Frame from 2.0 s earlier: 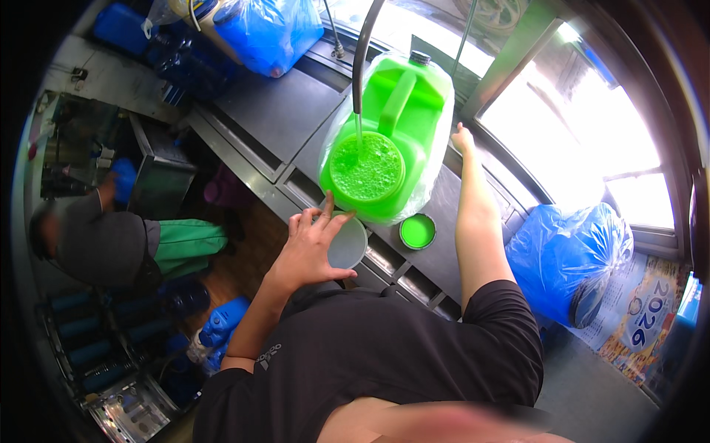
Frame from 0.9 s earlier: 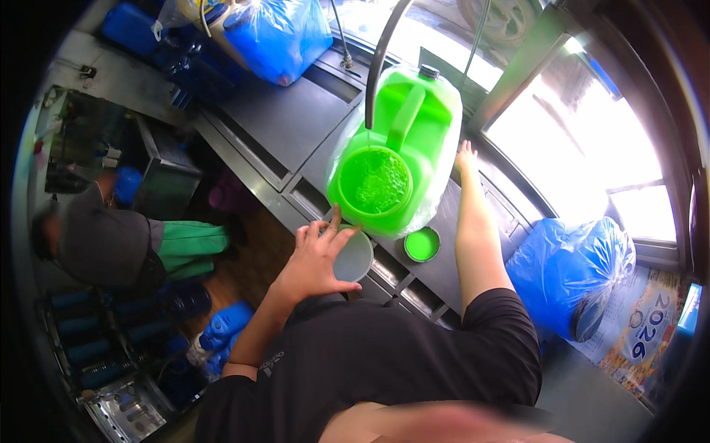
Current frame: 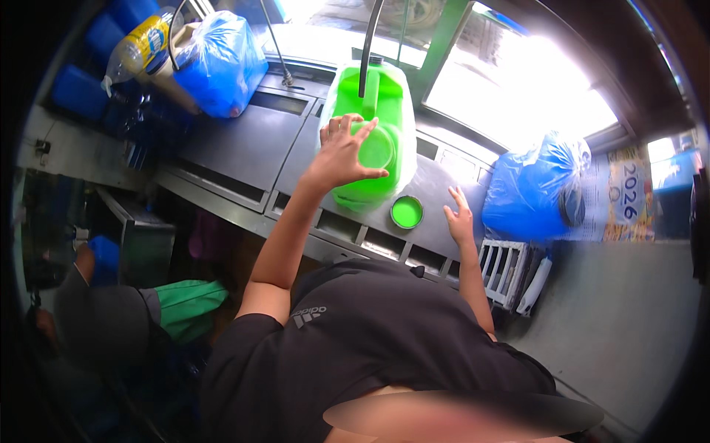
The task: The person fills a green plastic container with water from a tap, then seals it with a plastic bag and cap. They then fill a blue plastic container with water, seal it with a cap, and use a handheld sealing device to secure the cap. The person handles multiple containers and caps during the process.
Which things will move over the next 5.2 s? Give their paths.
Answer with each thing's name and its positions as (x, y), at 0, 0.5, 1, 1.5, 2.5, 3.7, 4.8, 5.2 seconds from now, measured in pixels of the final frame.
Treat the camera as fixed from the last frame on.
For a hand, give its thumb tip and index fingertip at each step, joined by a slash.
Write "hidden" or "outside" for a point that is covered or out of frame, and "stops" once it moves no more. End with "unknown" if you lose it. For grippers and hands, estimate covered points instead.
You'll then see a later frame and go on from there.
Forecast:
green screw cap with dark rim: (406, 212) (406, 212) (406, 212) (406, 212) (406, 212) (406, 212) (369, 139) (366, 145)
left hand: (384, 174)/(374, 120) (369, 126)/(360, 99) (360, 140)/(348, 120) (356, 152)/(346, 132) (361, 176)/(359, 160) (337, 192)/(320, 162) (350, 131)/(349, 125) (342, 137)/(346, 131)
right hand: (445, 205)/(450, 186) (393, 132)/(403, 112) (367, 139)/(383, 118) (367, 139)/(383, 119) (376, 119)/(378, 119) (428, 186)/(443, 184) (350, 165)/(350, 121) (346, 168)/(345, 124)

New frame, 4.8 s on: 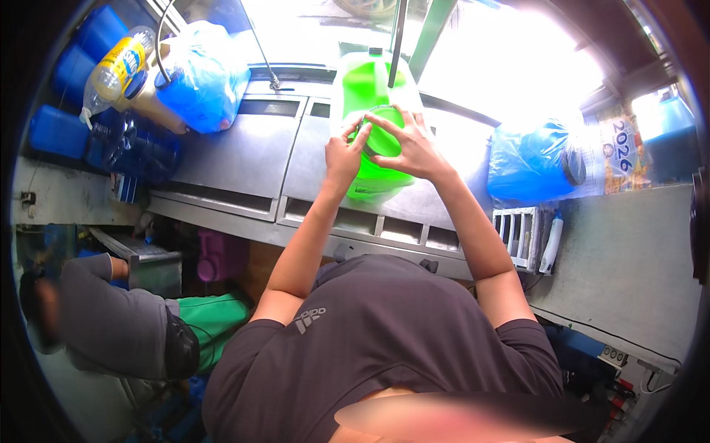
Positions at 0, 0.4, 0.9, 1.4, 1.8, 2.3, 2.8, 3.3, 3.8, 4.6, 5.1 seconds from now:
green plastic water container: (376, 124) (376, 124) (376, 124) (376, 124) (376, 124) (376, 124) (376, 124) (376, 124) (376, 124) (376, 124) (380, 139)
green screw cap with dark rim: (384, 133) (382, 138) (383, 145) (382, 139) (386, 139) (390, 140) (384, 139) (386, 140) (386, 138) (388, 140) (399, 222)
clear plastic bag: (376, 126) (376, 126) (376, 126) (376, 126) (376, 126) (376, 126) (376, 126) (376, 126) (376, 126) (376, 126) (379, 141)
left hand: (367, 127)/(362, 122) (359, 134)/(359, 129) (356, 140)/(357, 133) (362, 130)/(361, 121) (367, 115)/(371, 108) (370, 123)/(375, 116) (376, 147)/(349, 128) (374, 147)/(347, 131) (370, 140)/(358, 121) (361, 126)/(365, 115) (359, 111)/(367, 118)
right hand: (375, 161)/(369, 117) (370, 165)/(364, 120) (364, 165)/(363, 121) (366, 162)/(370, 118) (377, 129)/(390, 102) (384, 140)/(396, 110) (401, 124)/(406, 112) (397, 172)/(387, 117) (382, 177)/(389, 120) (392, 151)/(399, 112) (400, 113)/(389, 117)

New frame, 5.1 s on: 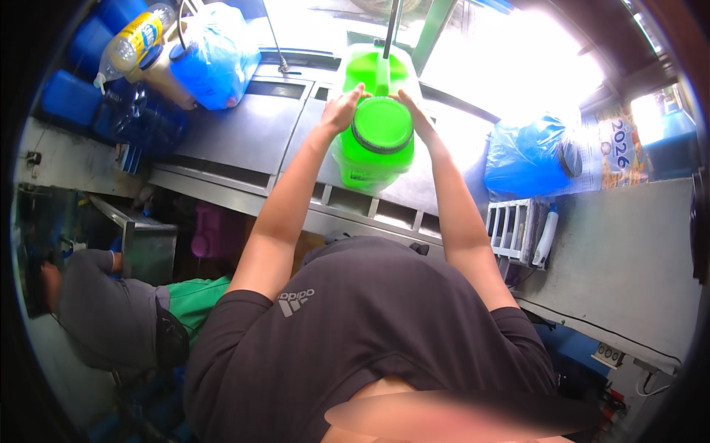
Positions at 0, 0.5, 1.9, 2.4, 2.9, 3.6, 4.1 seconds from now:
green plastic water container: (378, 120) (385, 160) stops
clear plastic bag: (378, 122) (385, 161) (377, 154) (394, 147) (377, 159) (388, 148) (389, 142)
left hand: (358, 87)/(367, 97) (356, 123)/(348, 116) (319, 182)/(330, 171) (293, 127)/(292, 129) (317, 179)/(321, 175) (428, 120)/(433, 100) (403, 88)/(418, 82)
right hand: (398, 92)/(388, 98) (420, 135)/(421, 129) (447, 202)/(442, 188) (497, 167)/(492, 163) (437, 198)/(433, 193) (423, 97)/(419, 89) (423, 104)/(423, 99)

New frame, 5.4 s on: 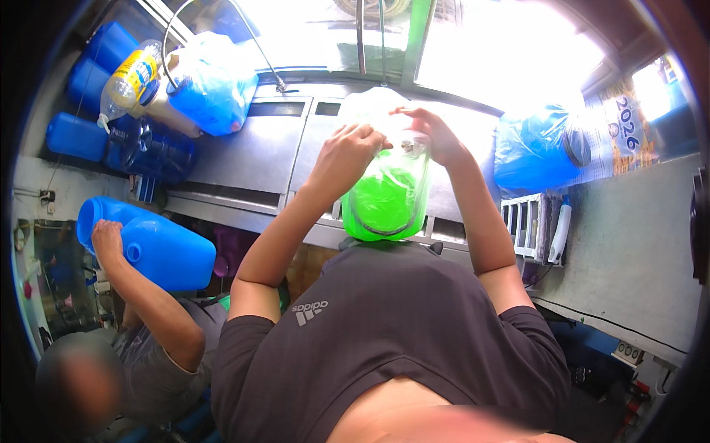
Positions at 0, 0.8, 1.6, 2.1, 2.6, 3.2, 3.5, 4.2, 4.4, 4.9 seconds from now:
clear plastic bag: (386, 161) (376, 160) (372, 164) (367, 161) (371, 163) (370, 162) (381, 161) (383, 159) stops
left hand: (389, 148)/(393, 129) (330, 161)/(337, 165) (386, 156)/(396, 152) (393, 141)/(400, 131) (385, 152)/(402, 124) (385, 148)/(391, 153) (361, 156)/(360, 162) (419, 112)/(409, 93) (413, 118)/(411, 103) (415, 115)/(410, 103)
right hand: (402, 118)/(391, 114) (439, 167)/(434, 167) (450, 121)/(440, 131) (395, 160)/(399, 128) (405, 127)/(403, 130) (392, 163)/(401, 157) (419, 175)/(425, 174) (366, 237)/(356, 195) stops

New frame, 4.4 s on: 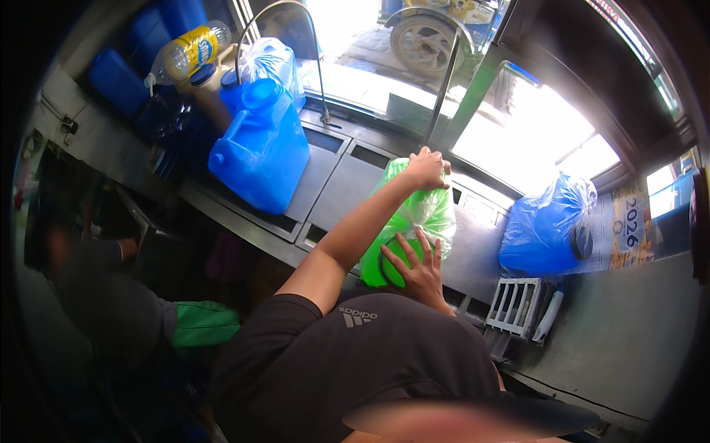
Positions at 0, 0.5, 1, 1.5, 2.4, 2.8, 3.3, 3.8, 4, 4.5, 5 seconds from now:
green plastic water container: (409, 225) (409, 224) (408, 223) (407, 224) (401, 223) (399, 214) (401, 213) (395, 217) stops
clear plastic bag: (416, 219) (415, 219) (414, 217) (414, 218) (408, 217) (404, 205) (407, 203) (399, 207) stops
left hand: (447, 189)/(447, 174) (449, 187)/(447, 174) (451, 182)/(447, 173) (452, 182)/(447, 173) (426, 170)/(415, 158) (385, 168)/(364, 159) (378, 172)/(357, 160) (414, 202)/(403, 183) (425, 224)/(419, 198) (417, 233)/(417, 196) (415, 203)/(403, 195)
right hand: (381, 286)/(383, 248) (381, 287)/(381, 249) (382, 287)/(381, 251) (382, 287)/(383, 251) (414, 290)/(396, 274) (460, 252)/(439, 257) (459, 256)/(454, 238) (426, 282)/(441, 252) (422, 283)/(435, 253) (418, 280)/(425, 254) (415, 280)/(422, 251)

